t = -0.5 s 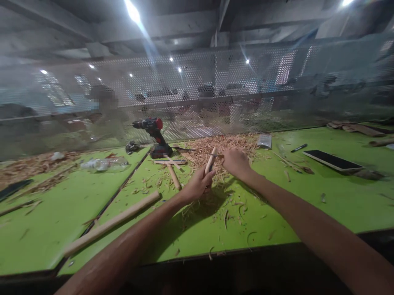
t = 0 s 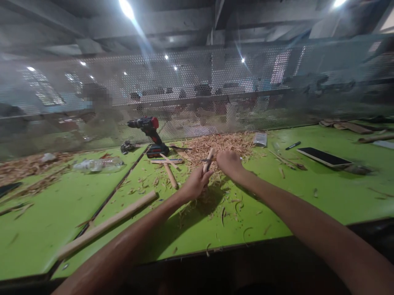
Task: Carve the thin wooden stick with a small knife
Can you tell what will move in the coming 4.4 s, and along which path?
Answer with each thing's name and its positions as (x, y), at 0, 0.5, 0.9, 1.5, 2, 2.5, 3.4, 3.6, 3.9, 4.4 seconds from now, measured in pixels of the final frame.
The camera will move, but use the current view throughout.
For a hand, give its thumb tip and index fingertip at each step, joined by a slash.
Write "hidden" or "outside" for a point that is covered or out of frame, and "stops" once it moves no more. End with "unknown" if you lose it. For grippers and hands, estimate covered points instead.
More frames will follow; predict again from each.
thin wooden stick: (206, 168) (210, 170) (205, 168) (204, 167) (197, 171) (192, 174) (190, 170) (189, 169) stops
small carving knife: (219, 152) (221, 151) (222, 149) (215, 156) (224, 150) (216, 157) (206, 162) (204, 160) (206, 158) (206, 157)
left hand: (216, 170)/(207, 174) (220, 176)/(210, 178) (216, 169)/(208, 174) (213, 166)/(209, 175) (203, 160)/(205, 167) (197, 163)/(198, 167) (199, 158)/(195, 167) (197, 156)/(193, 166) (193, 154)/(193, 160) (192, 153)/(190, 160)

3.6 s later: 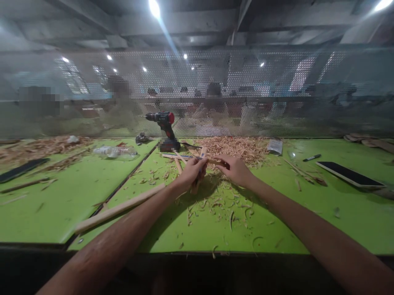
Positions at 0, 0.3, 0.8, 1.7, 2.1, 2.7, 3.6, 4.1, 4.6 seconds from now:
small carving knife: (215, 161) (218, 159) (218, 158) (216, 162) (217, 160) (220, 157) (227, 153) (226, 151) (224, 148)
left hand: (209, 156)/(204, 166) (205, 154)/(204, 160) (204, 152)/(202, 159) (208, 151)/(205, 163) (208, 150)/(205, 161) (202, 149)/(203, 160) (203, 167)/(204, 162) (204, 162)/(205, 153) (204, 159)/(204, 151)
right hand: (217, 166)/(210, 158) (219, 161)/(214, 159) (220, 159)/(222, 164) (217, 166)/(214, 163) (218, 165)/(220, 165) (219, 159)/(229, 163) (227, 161)/(222, 151) (226, 153)/(224, 152) (227, 153)/(222, 150)

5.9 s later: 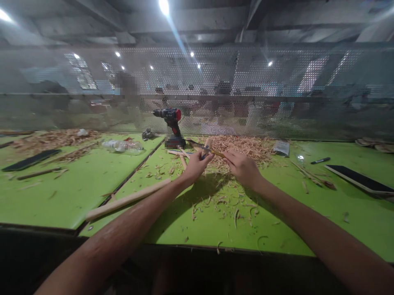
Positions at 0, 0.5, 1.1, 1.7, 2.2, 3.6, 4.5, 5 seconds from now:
left hand: (215, 155)/(208, 159) (218, 154)/(208, 158) (219, 152)/(209, 159) (219, 152)/(210, 158) (220, 153)/(208, 160) (224, 157)/(211, 162) (220, 153)/(210, 160) (219, 153)/(210, 161)

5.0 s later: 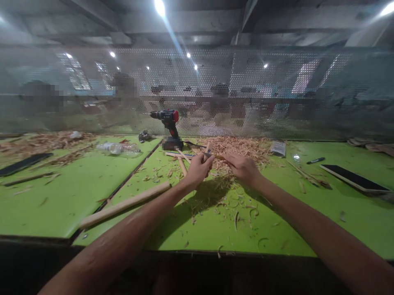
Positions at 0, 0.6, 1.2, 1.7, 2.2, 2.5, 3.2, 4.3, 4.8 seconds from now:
right hand: (225, 160)/(219, 157) (226, 164)/(216, 157) (227, 161)/(217, 157) (231, 160)/(220, 156) (230, 162)/(219, 157) (230, 162)/(220, 156) (226, 163)/(220, 162) (227, 159)/(228, 164) unknown

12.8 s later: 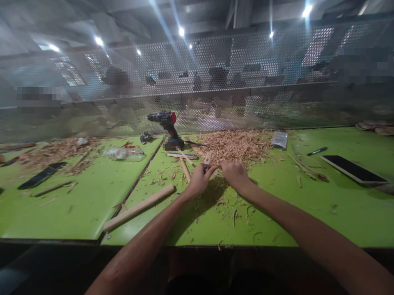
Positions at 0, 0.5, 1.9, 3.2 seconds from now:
thin wooden stick: (204, 171) hidden (198, 172) (189, 205)
small carving knife: (215, 166) (215, 164) (237, 145) (205, 178)
right hand: (224, 165)/(224, 167) (221, 162)/(223, 166) (240, 152)/(241, 154) (208, 171)/(215, 174)

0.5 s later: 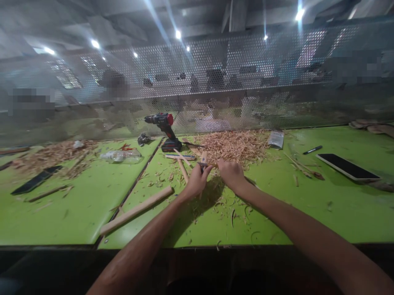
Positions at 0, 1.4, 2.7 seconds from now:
thin wooden stick: hidden (196, 173) (187, 206)
small carving knife: (213, 165) (234, 146) (202, 179)
right hand: (219, 163)/(221, 166) (237, 152)/(239, 154) (205, 171)/(213, 175)

